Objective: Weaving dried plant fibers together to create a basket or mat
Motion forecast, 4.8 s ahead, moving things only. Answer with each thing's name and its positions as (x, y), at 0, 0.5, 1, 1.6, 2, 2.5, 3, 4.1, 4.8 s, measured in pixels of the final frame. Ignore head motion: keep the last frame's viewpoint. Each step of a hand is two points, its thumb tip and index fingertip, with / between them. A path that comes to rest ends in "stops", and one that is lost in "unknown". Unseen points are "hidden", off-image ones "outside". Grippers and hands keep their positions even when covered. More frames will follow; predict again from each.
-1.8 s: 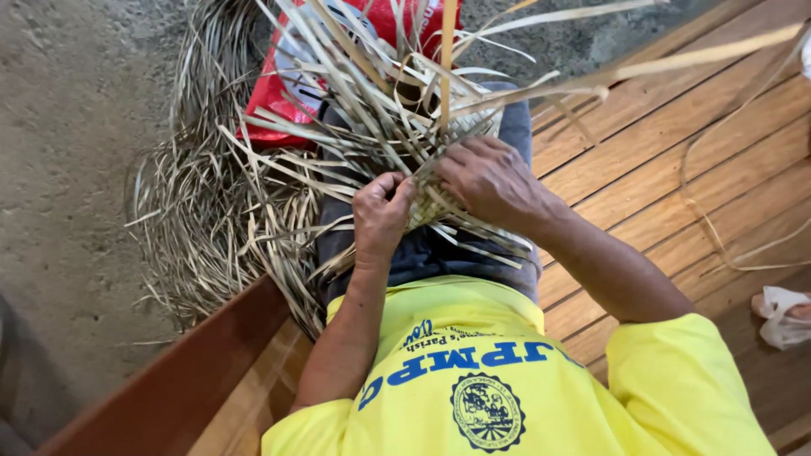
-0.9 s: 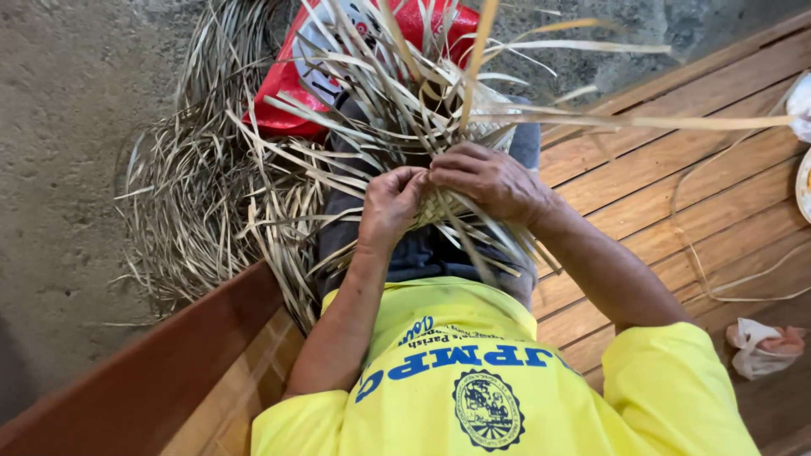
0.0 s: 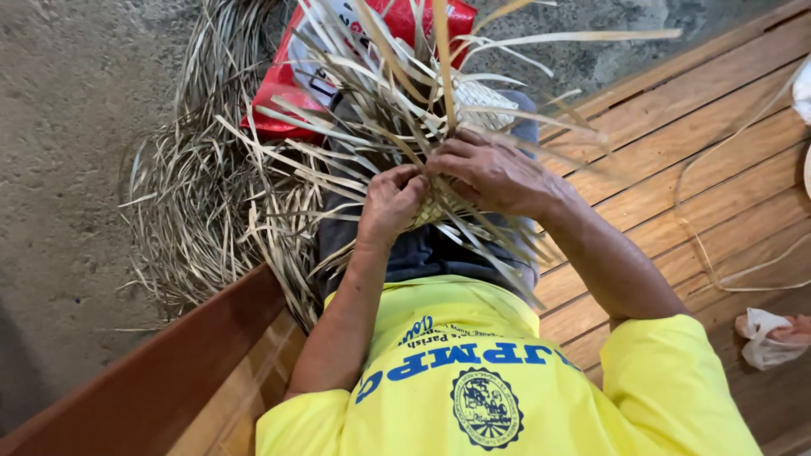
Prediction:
left hand: (423, 184)/(430, 177) (427, 178)/(432, 180) (424, 184)/(426, 178) (424, 179)/(428, 181) (444, 174)/(424, 174) (436, 177)/(434, 172) (434, 169)/(431, 162) (442, 180)/(439, 182) (444, 171)/(443, 174)
right hand: (449, 182)/(437, 172) (429, 173)/(424, 174) (440, 162)/(436, 156) (451, 185)/(448, 186) (458, 188)/(452, 168) (457, 181)/(457, 169) (458, 186)/(453, 176) (459, 193)/(452, 187) (440, 166)/(443, 156)

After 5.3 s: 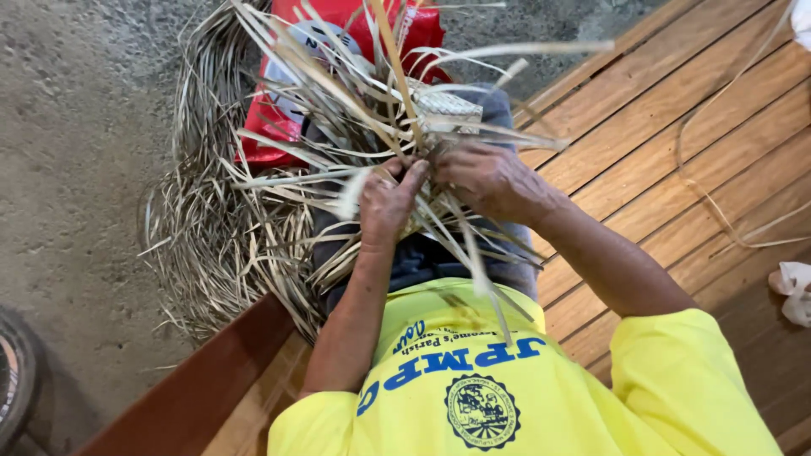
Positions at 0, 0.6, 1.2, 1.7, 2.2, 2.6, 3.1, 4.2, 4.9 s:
left hand: (426, 169)/(418, 169) (420, 175)/(411, 161) (411, 160)/(389, 138) (416, 184)/(401, 148) (397, 196)/(380, 164) (389, 197)/(389, 195) (388, 202)/(387, 196) (389, 191)/(387, 186) (393, 190)/(394, 187)
right hand: (448, 183)/(436, 178) (432, 170)/(417, 151) (406, 270)/(404, 272) (394, 281)/(382, 282) (417, 196)/(408, 177) (419, 194)/(415, 180) (388, 199)/(380, 195) (406, 187)/(397, 172) (439, 120)/(438, 119)

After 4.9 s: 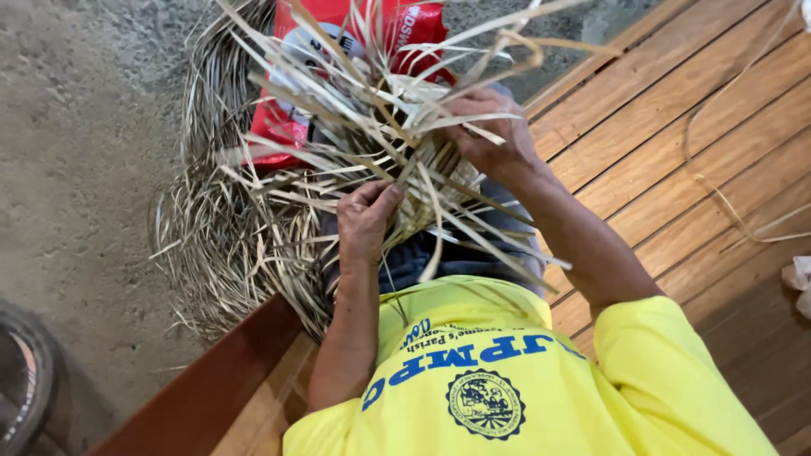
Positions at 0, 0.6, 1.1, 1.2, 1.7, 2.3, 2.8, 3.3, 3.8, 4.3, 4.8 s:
left hand: (396, 191)/(398, 188) (395, 185)/(402, 183) (402, 184)/(407, 184) (402, 185)/(407, 184) (401, 180)/(412, 175) (411, 179)/(418, 172) (413, 184)/(415, 180) (412, 183)/(418, 186) (416, 187)/(419, 177) (408, 190)/(410, 175) (409, 189)/(410, 169)
right hand: (442, 119)/(441, 118) (508, 182)/(501, 179) (402, 175)/(391, 170) (407, 174)/(400, 171) (420, 194)/(401, 193) (420, 190)/(397, 184) (407, 177)/(396, 167) (430, 183)/(409, 174) (413, 178)/(401, 170) (410, 165)/(407, 158) (411, 168)/(405, 153)

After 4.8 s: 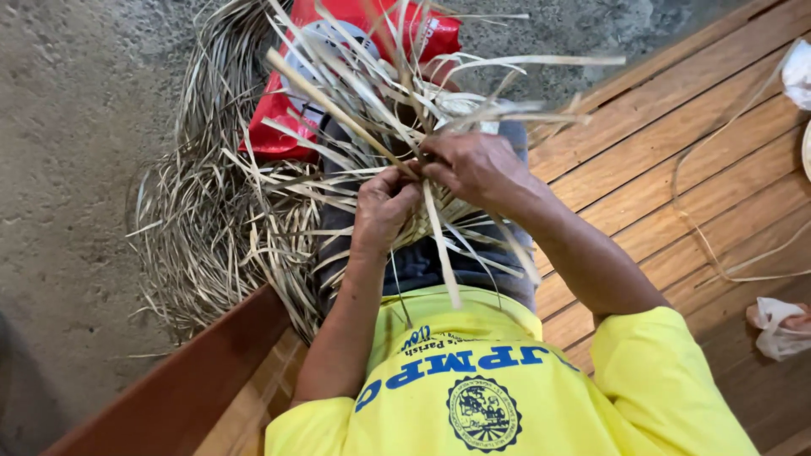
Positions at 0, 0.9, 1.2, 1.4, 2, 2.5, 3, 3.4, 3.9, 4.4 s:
left hand: (417, 191)/(420, 171) (415, 186)/(419, 173) (409, 178)/(416, 175) (411, 173)/(417, 178) (412, 175)/(408, 192) (430, 185)/(428, 189) (430, 180)/(427, 188) (423, 184)/(426, 179) (432, 177)/(431, 181) (424, 175)/(418, 180)
right hand: (425, 169)/(420, 154) (429, 169)/(424, 161) (428, 167)/(428, 167) (422, 169)/(420, 172) (444, 200)/(438, 195) (445, 187)/(436, 175) (439, 195)/(439, 192) (431, 176)/(428, 162) (441, 183)/(452, 180) (444, 189)/(458, 197)

